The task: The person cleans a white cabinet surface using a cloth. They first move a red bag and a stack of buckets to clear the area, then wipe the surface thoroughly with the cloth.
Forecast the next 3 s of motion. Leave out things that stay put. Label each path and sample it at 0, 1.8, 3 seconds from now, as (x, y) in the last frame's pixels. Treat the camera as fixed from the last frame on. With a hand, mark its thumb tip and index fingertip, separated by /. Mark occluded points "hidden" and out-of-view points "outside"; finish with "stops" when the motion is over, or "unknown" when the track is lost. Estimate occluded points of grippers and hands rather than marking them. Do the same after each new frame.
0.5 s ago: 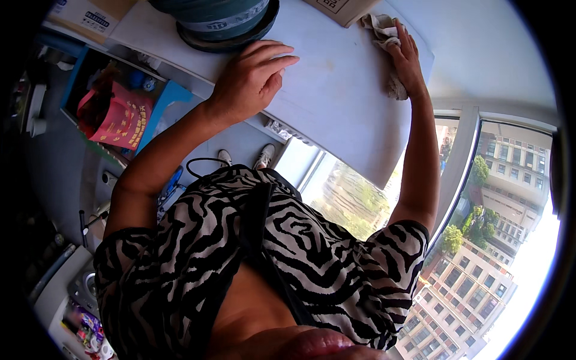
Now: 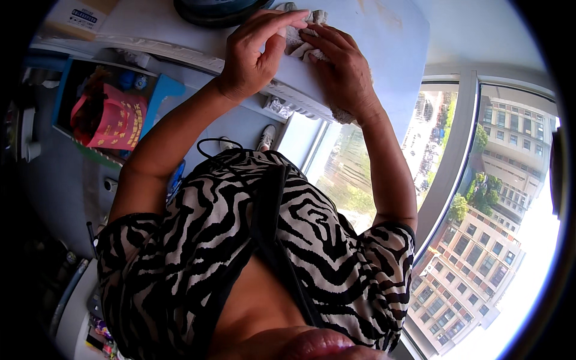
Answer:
beige cleaning cloth: (311, 45) (156, 210) (189, 322)
left hand: (278, 26)/(305, 12) (138, 240)/(134, 232) (187, 327)/(183, 323)
right hand: (317, 58)/(306, 36) (176, 189)/(182, 182) (189, 320)/(181, 319)

